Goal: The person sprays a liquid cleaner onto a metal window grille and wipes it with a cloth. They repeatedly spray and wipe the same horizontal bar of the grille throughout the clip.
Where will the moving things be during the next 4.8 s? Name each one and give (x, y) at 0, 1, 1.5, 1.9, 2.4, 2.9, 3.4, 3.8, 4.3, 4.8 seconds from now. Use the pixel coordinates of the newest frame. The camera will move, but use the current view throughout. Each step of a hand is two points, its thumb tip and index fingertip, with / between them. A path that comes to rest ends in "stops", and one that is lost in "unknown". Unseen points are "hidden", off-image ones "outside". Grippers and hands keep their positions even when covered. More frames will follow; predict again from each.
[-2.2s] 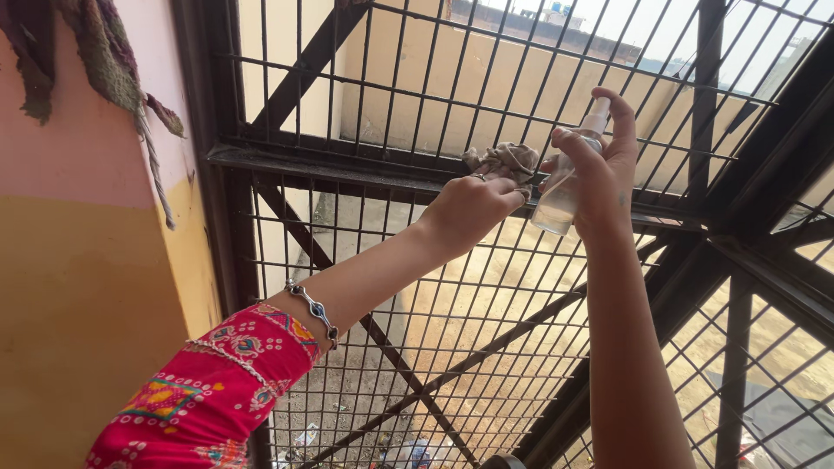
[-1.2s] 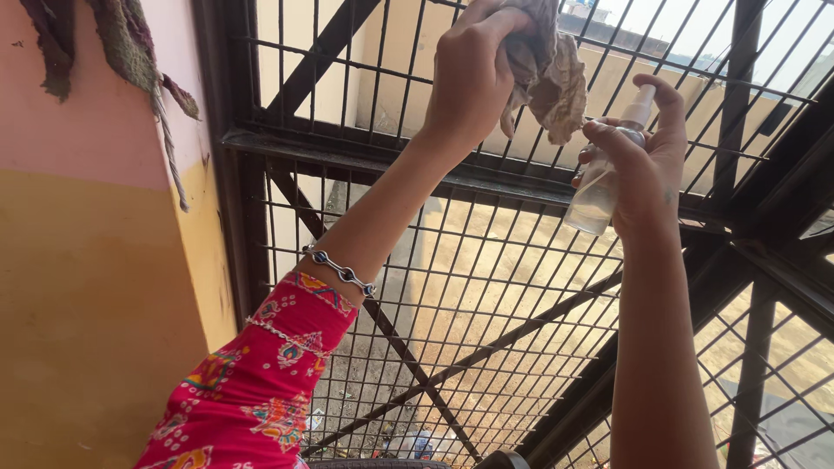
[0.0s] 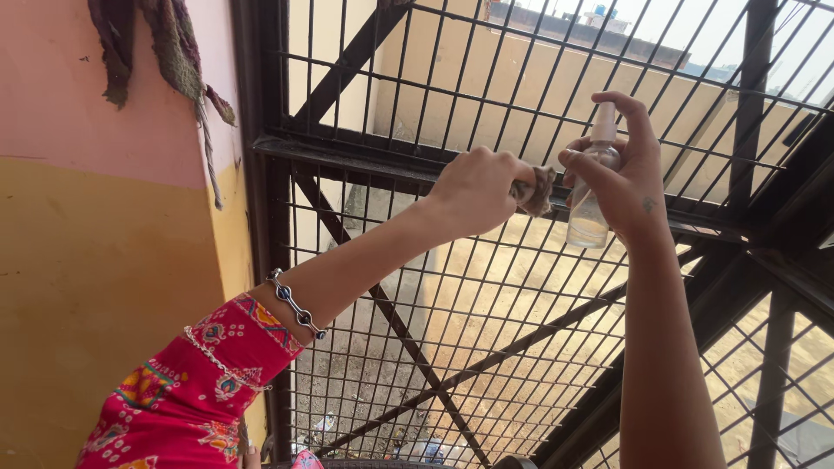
gray-beige cleaning cloth: (534, 190) (509, 167) (540, 190) (595, 187) (518, 200) (495, 157) (525, 32) (470, 117) (484, 81) outside
small clear spray bottle: (594, 182) (589, 172) (639, 168) (650, 171) (620, 179) (557, 175) (556, 187) (554, 184) (531, 166) (525, 178)
left hand: (505, 197)/(529, 190) (509, 174)/(510, 167) (583, 224)/(583, 215) (648, 235)/(654, 222) (493, 204)/(498, 193) (470, 115)/(473, 106) (509, 61)/(537, 18) (490, 154)/(490, 136) (457, 71)/(482, 37) (497, 40)/(501, 6)
right hand: (567, 159)/(597, 99) (568, 138)/(600, 73) (618, 133)/(654, 72) (628, 139)/(666, 72) (597, 149)/(624, 85) (529, 148)/(545, 91) (530, 163)/(538, 109) (526, 161)/(537, 108) (504, 145)/(520, 83) (506, 151)/(524, 98)

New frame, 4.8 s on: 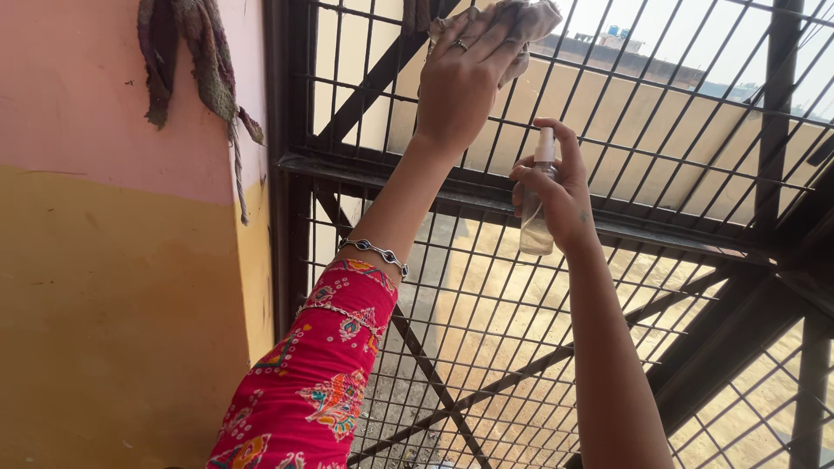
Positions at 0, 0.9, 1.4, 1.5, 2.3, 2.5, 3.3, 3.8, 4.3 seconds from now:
gray-beige cleaning cloth: (519, 26) (472, 176) (484, 17) (482, 20) (447, 131) (450, 25) (384, 154) (401, 11) (376, 103)
small clear spray bottle: (540, 199) (529, 200) (509, 176) (503, 180) (486, 176) (448, 151) (447, 165) stops
left hand: (512, 67)/(517, 35) (468, 180)/(476, 168) (475, 40)/outside (471, 51)/(482, 21) (430, 138)/(440, 120) (436, 10)/outside (391, 171)/(403, 147) (401, 51)/outside (374, 131)/(381, 116)
right hand: (521, 173)/(539, 122) (509, 175)/(526, 123) (497, 143)/(513, 86) (492, 151)/(507, 99) (469, 144)/(486, 98) (424, 124)/(442, 66) (442, 133)/(459, 79) (447, 132)/(464, 80) (446, 138)/(462, 89)

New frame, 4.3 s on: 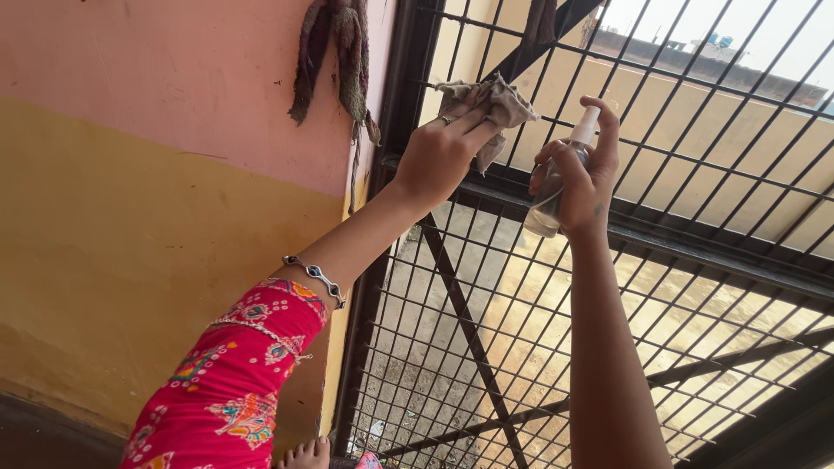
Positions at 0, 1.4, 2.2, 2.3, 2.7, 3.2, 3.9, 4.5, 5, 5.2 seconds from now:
gray-beige cleaning cloth: (491, 107) (454, 143) (464, 53) (459, 67) (435, 135) outside (433, 71) (425, 126) (434, 37) (417, 73)
small clear spray bottle: (559, 180) (542, 144) (543, 146) (539, 148) (522, 141) (526, 137) (525, 141) (520, 144) stops
left hand: (484, 134)/(493, 119) (461, 174)/(468, 154) (461, 79)/(463, 65) (451, 91)/(454, 78) (431, 160)/(440, 143) (459, 15)/outside (424, 101)/(422, 79) (418, 137)/(432, 132) (426, 70)/(425, 58) (411, 111)/(410, 100)
right hand: (559, 146)/(585, 98) (545, 111)/(597, 71) (545, 112)/(602, 66) (540, 112)/(590, 66) (520, 108)/(571, 55) (523, 105)/(577, 56) (524, 109)/(583, 69) (519, 109)/(579, 73) stops

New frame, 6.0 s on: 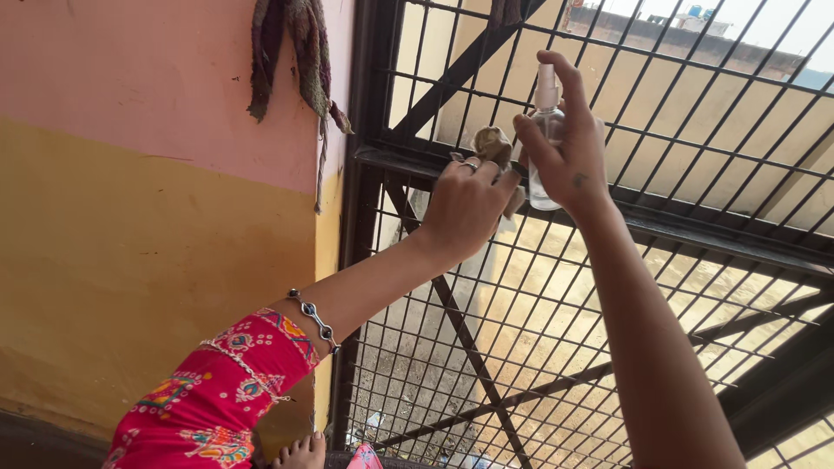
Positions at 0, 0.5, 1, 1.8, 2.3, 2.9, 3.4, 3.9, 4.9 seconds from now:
gray-beige cleaning cloth: (494, 154) (530, 176) (410, 144) (582, 176) (644, 191) (660, 202) (677, 205) (738, 222) (787, 255)
small clear spray bottle: (546, 147) (595, 196) (599, 201) (712, 222) (732, 214) (763, 214) (806, 210) (819, 214) outside
left hand: (504, 197)/(510, 182) (518, 210)/(526, 197) (400, 175)/(407, 160) (563, 202)/(568, 197) (645, 235)/(639, 220) (635, 231)/(637, 223) (677, 241)/(680, 231) (738, 268)/(733, 254) (798, 277)/(801, 264)
right hand: (521, 122)/(547, 56) (590, 168)/(616, 115) (577, 174)/(600, 119) (699, 188)/(739, 133) (727, 179)/(776, 114) (744, 178)/(804, 126) (804, 172)/outside (816, 179)/outside outside

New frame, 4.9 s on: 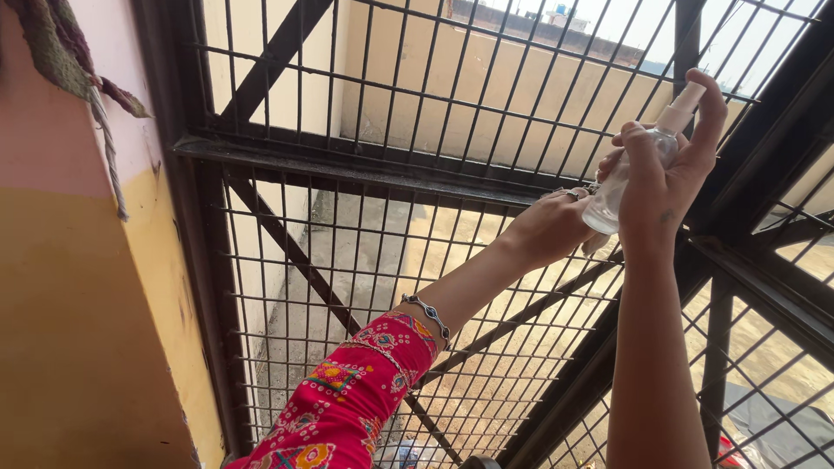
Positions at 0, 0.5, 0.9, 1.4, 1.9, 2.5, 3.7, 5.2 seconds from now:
gray-beige cleaning cloth: (586, 208) (519, 190) (531, 196) (662, 219) (558, 198) (425, 173) (415, 172) (417, 171)
small clear spray bottle: (635, 167) (590, 179) (582, 173) (592, 175) (503, 184) (497, 176) (494, 176) (445, 157)
left hand: (595, 226)/(596, 215) (498, 221)/(513, 208) (549, 227)/(549, 220) (616, 228)/(616, 204) (498, 222)/(505, 213) (410, 206)/(413, 194) (386, 195)/(392, 194) (454, 222)/(455, 203)
right hand: (634, 137)/(688, 82) (578, 151)/(611, 101) (572, 140)/(607, 87) (594, 135)/(633, 87) (493, 149)/(518, 93) (486, 140)/(512, 82) (482, 141)/(513, 91) (426, 129)/(447, 67)

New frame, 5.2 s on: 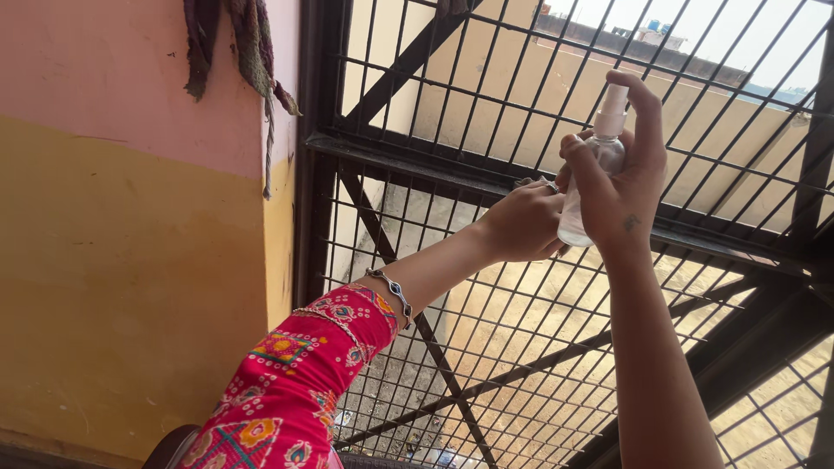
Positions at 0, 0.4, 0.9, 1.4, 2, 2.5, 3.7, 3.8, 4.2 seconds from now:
gray-beige cleaning cloth: (537, 185) (536, 182) (445, 157) (514, 179) (415, 148) (500, 176) (468, 164) (466, 162) (389, 143)
small clear spray bottle: (592, 176) (588, 184) (540, 179) (558, 186) (540, 189) (542, 191) (500, 162) stops
left hand: (569, 240)/(573, 222) (517, 212)/(516, 203) (423, 184)/(433, 176) (510, 211)/(526, 199) (388, 174)/(409, 165) (499, 202)/(511, 196) (466, 196)/(471, 196) (463, 198)/(471, 198) (371, 166)/(381, 159)
right hand: (576, 146)/(614, 89) (578, 147)/(611, 96) (536, 144)/(570, 102) (563, 149)/(590, 103) (530, 154)/(557, 108) (533, 158)/(557, 109) (496, 128)/(510, 80) stops

